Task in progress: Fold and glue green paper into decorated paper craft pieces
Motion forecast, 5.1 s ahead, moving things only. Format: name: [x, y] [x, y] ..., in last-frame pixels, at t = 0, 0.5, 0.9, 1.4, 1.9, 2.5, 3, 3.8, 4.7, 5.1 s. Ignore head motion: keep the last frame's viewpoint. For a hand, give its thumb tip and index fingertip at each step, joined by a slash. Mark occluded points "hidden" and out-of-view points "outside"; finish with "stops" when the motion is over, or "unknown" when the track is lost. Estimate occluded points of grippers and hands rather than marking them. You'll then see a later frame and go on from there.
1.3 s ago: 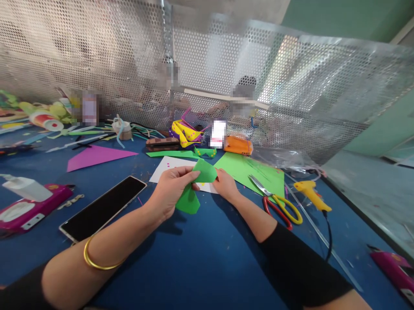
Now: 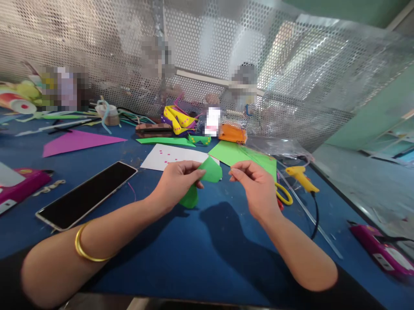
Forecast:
green paper cutout: [206, 173] [208, 173] [210, 174] [212, 175] [211, 174] [211, 174] [208, 170] [208, 170] [217, 179] [217, 178]
small yellow paper square: hidden [225, 178] [222, 179] [217, 184] [212, 178] [211, 213] [209, 214] hidden hidden [222, 187]
left hand: [208, 170]/[209, 172] [207, 172]/[201, 170] [209, 178]/[209, 178] [216, 184]/[213, 185] [213, 178]/[210, 181] [213, 177]/[210, 180] [212, 166]/[206, 172] [212, 168]/[207, 176] [217, 188]/[217, 191] [217, 186]/[216, 190]
right hand: [231, 169]/[232, 168] [228, 174]/[227, 175] [226, 177]/[227, 174] [221, 184]/[222, 181] [240, 169]/[234, 174] [221, 182]/[225, 190] [209, 216]/[208, 214] [212, 207]/[216, 209] [222, 186]/[224, 191] [225, 182]/[225, 187]

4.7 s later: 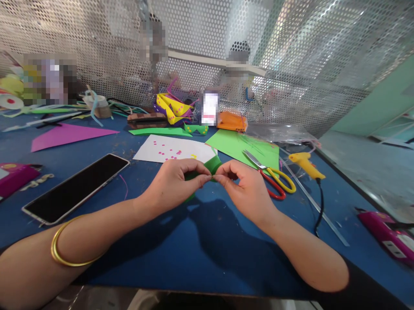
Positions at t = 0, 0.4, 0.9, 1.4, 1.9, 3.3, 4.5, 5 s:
green paper cutout: [210, 168] [209, 167] [208, 163] [208, 164] [209, 164] [207, 183] stops
left hand: [210, 177]/[210, 181] [209, 175]/[209, 180] [210, 171]/[209, 177] [209, 172]/[208, 177] [210, 172]/[208, 177] [209, 175]/[207, 180] [210, 173]/[206, 180] [209, 172]/[201, 181]

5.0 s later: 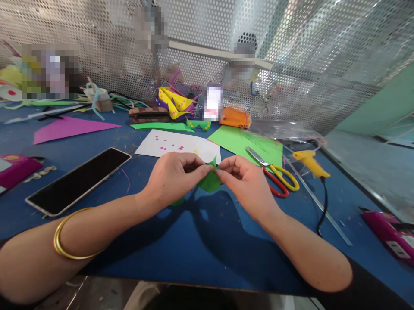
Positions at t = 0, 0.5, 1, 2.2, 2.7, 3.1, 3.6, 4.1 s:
green paper cutout: [208, 179] [207, 179] [208, 180] [205, 168] [206, 168] [205, 164] [201, 157] [201, 157]
yellow hot glue gun: [310, 162] [310, 162] [310, 162] [307, 157] [307, 158] [290, 167] [245, 188] [242, 184]
small yellow paper square: [214, 168] [214, 167] [213, 167] [216, 152] [217, 154] [215, 150] [210, 141] [211, 139]
left hand: [212, 167]/[203, 177] [211, 167]/[203, 178] [210, 170]/[206, 176] [209, 165]/[206, 170] [209, 166]/[206, 172] [210, 163]/[206, 169] [205, 155]/[204, 160] [205, 155]/[202, 159]
right hand: [214, 171]/[218, 170] [214, 171]/[219, 170] [216, 170]/[219, 169] [300, 161]/[311, 165] [295, 163]/[317, 165] unknown

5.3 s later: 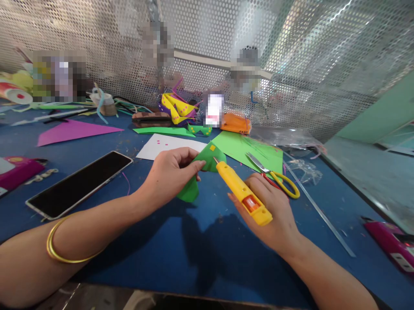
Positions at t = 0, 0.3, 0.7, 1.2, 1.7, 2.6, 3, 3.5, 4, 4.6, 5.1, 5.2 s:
green paper cutout: [204, 164] [204, 164] [204, 163] [204, 164] [204, 163] [204, 165] [204, 164] [203, 162] [199, 158] [180, 136] [184, 141] [184, 142]
yellow hot glue gun: [243, 191] [242, 191] [243, 191] [243, 192] [253, 190] [274, 188] [305, 150] [307, 167] [306, 165] [310, 170] stops
small yellow paper square: [212, 147] [212, 147] [212, 147] [212, 147] [212, 148] [212, 150] [212, 148] [211, 146] [206, 141] [184, 116] [189, 125] [190, 125]
left hand: [208, 163]/[205, 166] [208, 162]/[205, 166] [208, 162]/[204, 166] [209, 162]/[205, 166] [208, 162]/[204, 166] [209, 164]/[204, 169] [208, 162]/[203, 167] [207, 161]/[202, 164] [202, 155]/[200, 159] [185, 133]/[182, 135] [191, 140]/[187, 143] [192, 141]/[187, 144]
right hand: [236, 195]/[246, 202] [237, 196]/[246, 202] [237, 196]/[247, 203] [239, 196]/[248, 204] [238, 193]/[247, 198] [247, 189]/[252, 187] [282, 160]/[283, 155] [301, 172]/[308, 172] [298, 168]/[306, 165] [191, 153]/[194, 148] [191, 151]/[195, 148] [194, 147]/[197, 147]

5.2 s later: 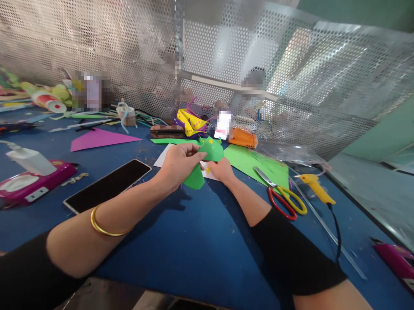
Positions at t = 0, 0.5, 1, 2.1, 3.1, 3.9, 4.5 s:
green paper cutout: [204, 155] [212, 165] [223, 181] [225, 183] [228, 183] [224, 188] [225, 190]
small yellow paper square: [211, 141] [220, 150] [232, 169] [233, 175] [235, 177] [235, 177] [235, 180]
small yellow paper square: hidden hidden [241, 186] [233, 190] [232, 190] [236, 186] [235, 186]
left hand: [212, 154]/[206, 157] [215, 164]/[214, 167] [227, 182]/[223, 185] [231, 192]/[229, 193] [231, 191]/[230, 196] [231, 192]/[225, 177] [233, 193]/[231, 192]
right hand: [206, 158]/[208, 158] [234, 164]/[234, 166] [243, 182]/[242, 186] [238, 188]/[237, 191] stops

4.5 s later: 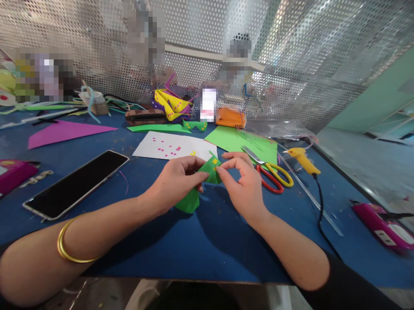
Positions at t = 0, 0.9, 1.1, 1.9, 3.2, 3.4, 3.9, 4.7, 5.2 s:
green paper cutout: [205, 173] [206, 171] [206, 172] [206, 173] [200, 169] [201, 170] [195, 162] [186, 147] [187, 147]
yellow hot glue gun: [302, 158] [302, 158] [302, 158] [302, 158] [299, 154] [297, 154] [327, 129] [232, 177] [232, 176]
small yellow paper square: [215, 161] [213, 159] [214, 160] [216, 162] [210, 153] [212, 156] [206, 145] [192, 127] [192, 128]
small yellow paper square: [216, 168] [215, 167] [215, 168] hidden [212, 162] [214, 165] [208, 152] [196, 135] [197, 137]
left hand: [213, 174]/[212, 174] [212, 173]/[213, 171] [212, 173]/[213, 173] [214, 176]/[213, 175] [212, 171]/[205, 173] [211, 172]/[207, 176] [210, 166]/[205, 166] [200, 149]/[195, 149] [201, 149]/[197, 149]
right hand: [220, 167]/[221, 172] [222, 165]/[226, 158] [218, 167]/[224, 159] [217, 169]/[223, 161] [292, 158]/[309, 156] [291, 160]/[305, 157] [312, 136]/[322, 134] [228, 182]/[227, 178] [230, 180]/[229, 177]

